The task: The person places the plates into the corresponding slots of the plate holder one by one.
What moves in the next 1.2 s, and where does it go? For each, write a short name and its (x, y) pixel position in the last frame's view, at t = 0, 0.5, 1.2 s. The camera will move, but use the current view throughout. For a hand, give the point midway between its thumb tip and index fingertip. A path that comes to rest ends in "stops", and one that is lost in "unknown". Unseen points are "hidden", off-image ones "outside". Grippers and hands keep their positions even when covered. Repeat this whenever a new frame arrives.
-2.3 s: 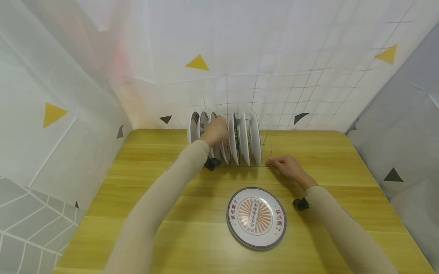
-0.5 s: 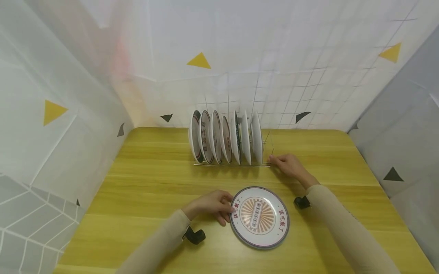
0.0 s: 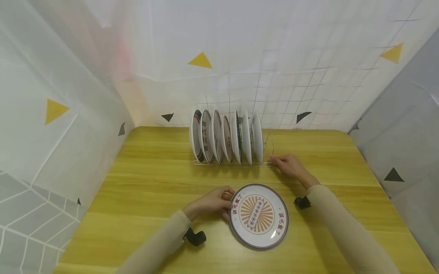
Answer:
white plate with an orange sunburst and red characters: (259, 215) (253, 216) (250, 172)
left hand: (240, 204) (239, 201) (233, 160)

